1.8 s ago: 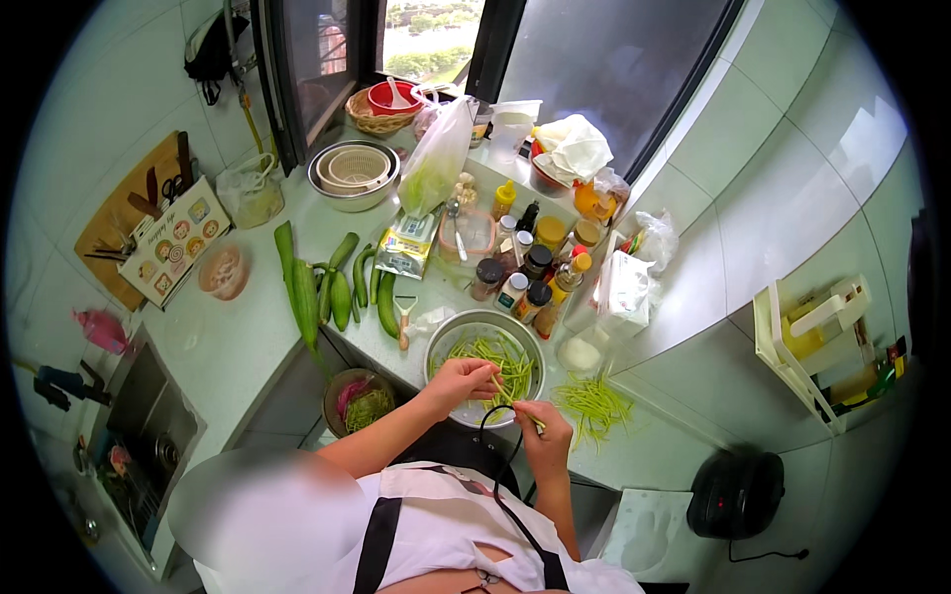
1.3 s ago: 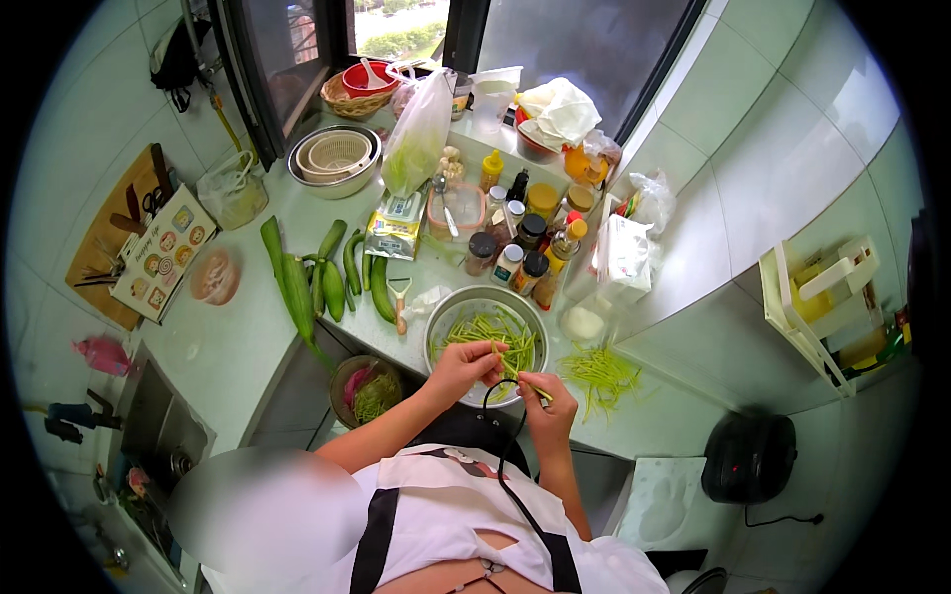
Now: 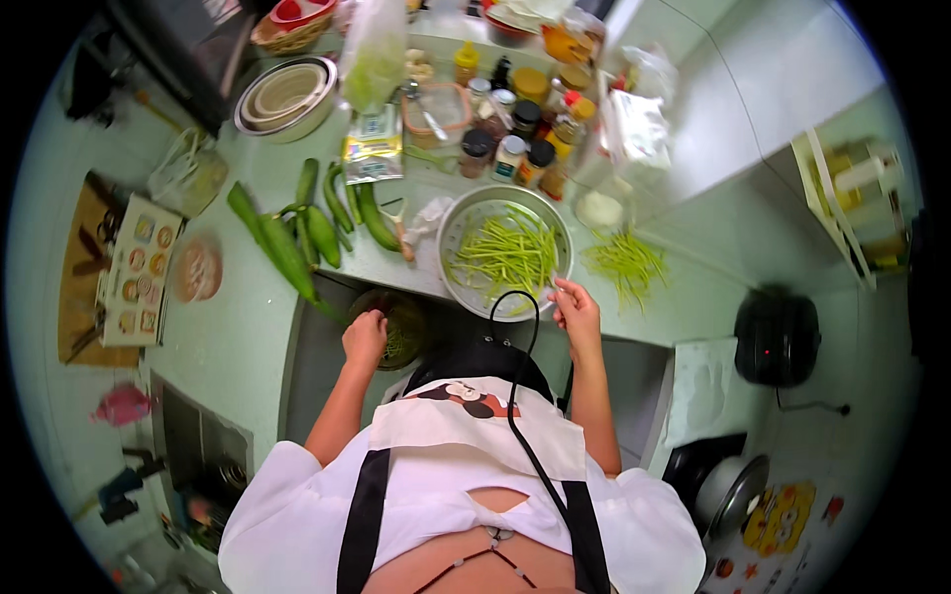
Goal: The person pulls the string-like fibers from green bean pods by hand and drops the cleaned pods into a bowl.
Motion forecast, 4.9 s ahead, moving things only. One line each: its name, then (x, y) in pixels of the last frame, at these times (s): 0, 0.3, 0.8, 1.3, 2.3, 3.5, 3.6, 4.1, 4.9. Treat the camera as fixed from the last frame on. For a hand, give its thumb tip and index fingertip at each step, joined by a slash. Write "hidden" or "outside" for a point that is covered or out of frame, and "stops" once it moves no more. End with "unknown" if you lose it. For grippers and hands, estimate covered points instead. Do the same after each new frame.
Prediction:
green bean pod: hidden hidden hidden (639, 259) (542, 242) (542, 269) (541, 271) (544, 280) (550, 275)
left hand: (387, 321)/(380, 317) (430, 283)/(429, 278) (483, 295)/(482, 289) (494, 302)/(493, 296) (544, 265)/(546, 258) (520, 252)/(516, 241) (528, 258)/(525, 242) (533, 267)/(532, 270) (533, 276)/(534, 262)
right hand: (558, 292)/(555, 282) (589, 302)/(589, 295) (613, 296)/(620, 298) (656, 264)/(658, 271) (580, 267)/(580, 269) (560, 284)/(563, 275) (555, 285)/(558, 277) (560, 291)/(562, 284) (570, 285)/(573, 282)

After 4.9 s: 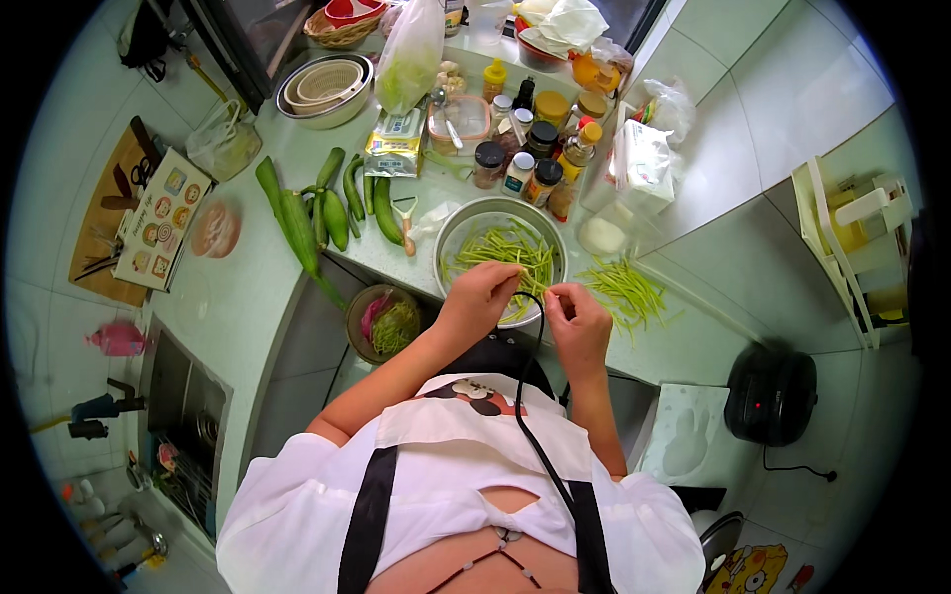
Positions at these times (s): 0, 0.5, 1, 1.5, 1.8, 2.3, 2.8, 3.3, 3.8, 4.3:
left hand: (515, 281)/(519, 268) (503, 278)/(509, 268) (516, 285)/(521, 274) (521, 283)/(537, 265) (521, 269)/(522, 259) (526, 279)/(527, 273) (527, 280)/(535, 273) (524, 307)/(517, 307) (532, 287)/(537, 287) (531, 292)/(535, 295)
right hand: (550, 296)/(554, 293) (565, 286)/(567, 276) (573, 279)/(564, 275) (543, 296)/(547, 292) (545, 300)/(548, 294) (538, 299)/(542, 294) (542, 290)/(545, 288) (572, 266)/(570, 264) (549, 274)/(551, 268) (564, 276)/(568, 252)

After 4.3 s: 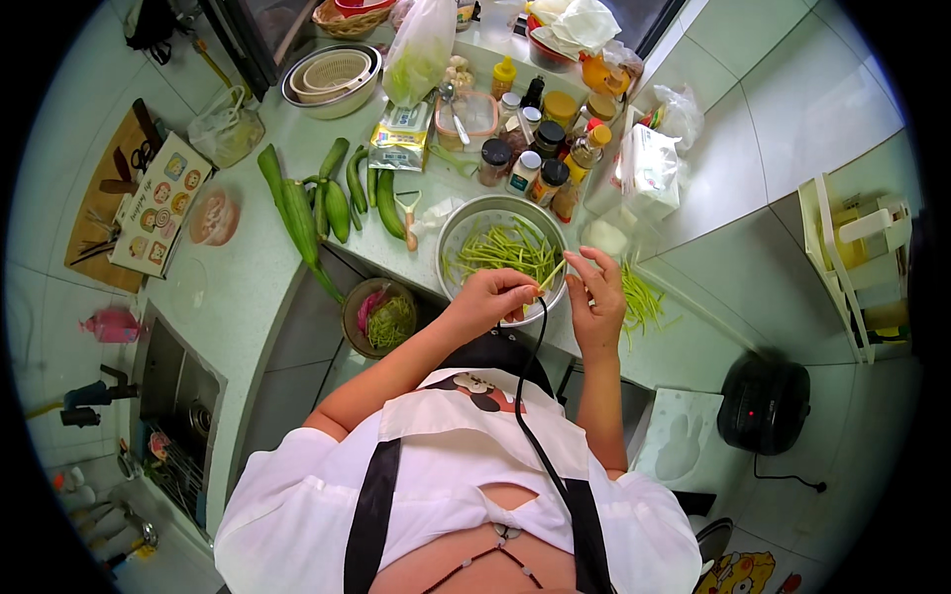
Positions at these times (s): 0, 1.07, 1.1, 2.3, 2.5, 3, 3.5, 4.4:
green bean pod: (550, 276) (527, 291) (526, 292) (525, 289) (534, 289) (540, 255) hidden hidden
left hand: (533, 292)/(537, 295) (519, 289)/(531, 278) (519, 289)/(531, 278) (515, 291)/(524, 283) (508, 304)/(517, 297) (393, 308)/(393, 298) (380, 320)/(380, 318) (440, 294)/(441, 290)
right hand: (567, 278)/(572, 254) (533, 301)/(538, 298) (534, 302)/(538, 299) (530, 296)/(538, 298) (542, 284)/(549, 286) (544, 259)/(549, 268) (574, 315)/(574, 324) (626, 307)/(632, 305)

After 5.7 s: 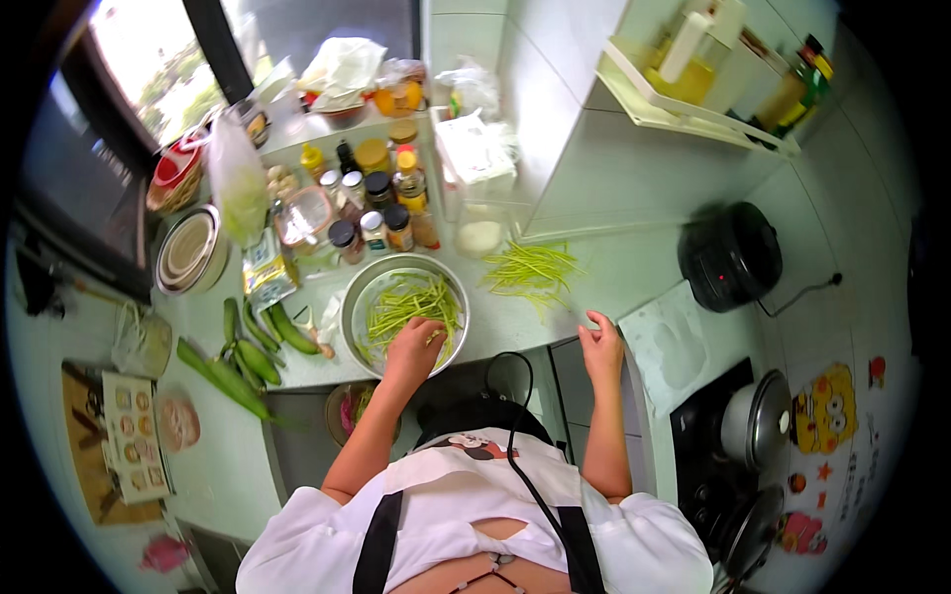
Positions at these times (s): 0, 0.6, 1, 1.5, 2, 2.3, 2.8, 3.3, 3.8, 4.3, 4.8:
long green bean pod: hidden hidden hidden hidden hidden hidden (532, 270) (488, 264) (410, 305) (342, 324) (259, 372)
left hand: (442, 337)/(440, 327) (494, 332)/(487, 313) (550, 308)/(540, 274) (416, 344)/(387, 317) (387, 358)/(369, 338) (468, 351)/(461, 332) (468, 321)/(461, 311) (441, 307)/(429, 283) (391, 324)/(387, 312) (309, 348)/(307, 334) (246, 407)/(243, 392)
right hand: (580, 328)/(589, 312) (620, 324)/(632, 303) (648, 293)/(665, 268) (517, 310)/(526, 278) (514, 340)/(516, 316) (552, 318)/(555, 301) (538, 277)/(540, 270) (528, 271)/(529, 264) (437, 302)/(443, 294) (391, 326)/(386, 320) (298, 358)/(289, 345)

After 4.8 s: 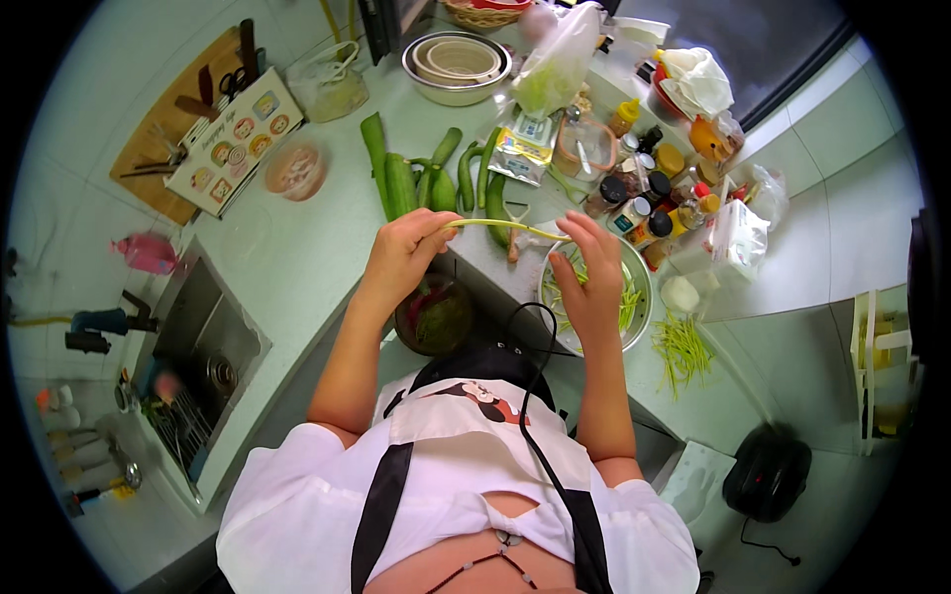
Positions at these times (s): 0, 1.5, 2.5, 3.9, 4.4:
long green bean pod: (504, 223) (495, 330) (452, 288) (492, 314) (483, 309)
left hand: (449, 233)/(458, 218) (441, 328)/(451, 314) (389, 291)/(399, 269) (490, 318)/(500, 297) (467, 284)/(492, 283)
right hand: (556, 251)/(560, 234) (526, 377)/(533, 372) (519, 317)/(524, 307) (502, 335)/(509, 332) (505, 332)/(503, 324)

